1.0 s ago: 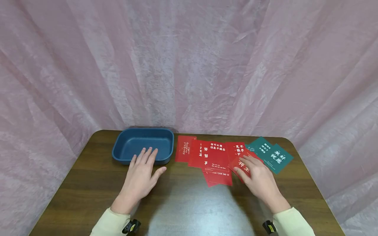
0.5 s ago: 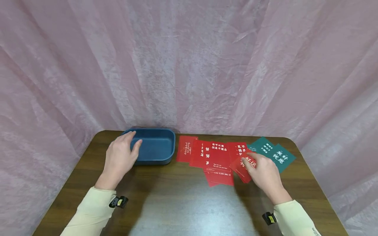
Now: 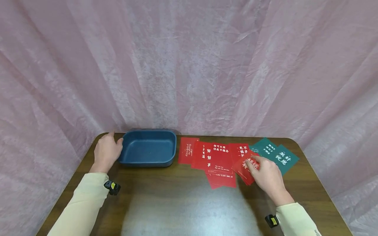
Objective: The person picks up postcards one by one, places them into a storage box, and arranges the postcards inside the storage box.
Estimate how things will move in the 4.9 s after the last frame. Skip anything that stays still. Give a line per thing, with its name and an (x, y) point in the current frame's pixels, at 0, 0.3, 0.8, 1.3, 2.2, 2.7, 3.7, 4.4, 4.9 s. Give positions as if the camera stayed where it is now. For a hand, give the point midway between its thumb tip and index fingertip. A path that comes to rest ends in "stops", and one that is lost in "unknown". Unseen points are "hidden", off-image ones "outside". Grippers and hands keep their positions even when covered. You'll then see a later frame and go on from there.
blue plastic storage box: (147, 148) (147, 148) (147, 148) (147, 148) (150, 150) (150, 155) stops
red postcard reading 好运将至: (250, 167) (250, 167) (250, 167) (250, 166) (253, 168) (254, 170) (254, 171) (248, 158) (233, 142)
left hand: (117, 134) (119, 140) (121, 144) (121, 145) (122, 149) (122, 154) stops
right hand: (247, 160) (247, 159) (260, 150) (253, 168) (253, 169) (255, 170) (255, 169) (248, 151) (233, 140)

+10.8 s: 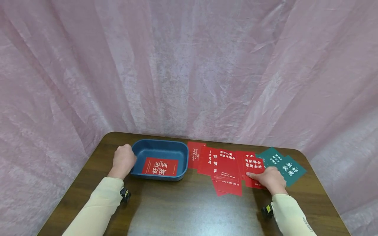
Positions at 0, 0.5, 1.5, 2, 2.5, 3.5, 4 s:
red postcard reading 考的都会 蒙的全对: (256, 173) (256, 172) (257, 168) (258, 165) (254, 156) (225, 132) (215, 128)
right hand: (256, 175) (257, 175) (258, 169) (261, 165) (259, 154) (230, 133) (220, 129)

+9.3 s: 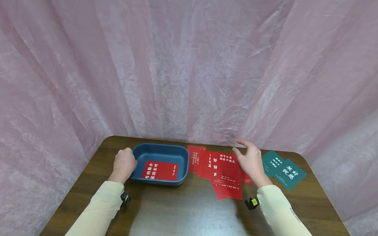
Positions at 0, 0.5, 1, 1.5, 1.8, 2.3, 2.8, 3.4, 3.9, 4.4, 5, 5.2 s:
red postcard reading 不畏风雨 无惧险阻: (250, 170) (250, 170) (250, 169) (251, 169) (251, 170) (251, 169) (251, 168) (252, 167) (254, 165) (253, 157) (243, 147) (238, 144)
right hand: (233, 145) (249, 159) (247, 170) (248, 171) (250, 171) (250, 171) (250, 170) (252, 169) (258, 161) (257, 152) (247, 143) (243, 139)

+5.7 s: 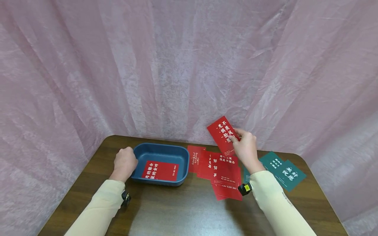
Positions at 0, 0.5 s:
red postcard reading 不畏风雨 无惧险阻: (225, 136) (212, 133)
right hand: (228, 132) (215, 128)

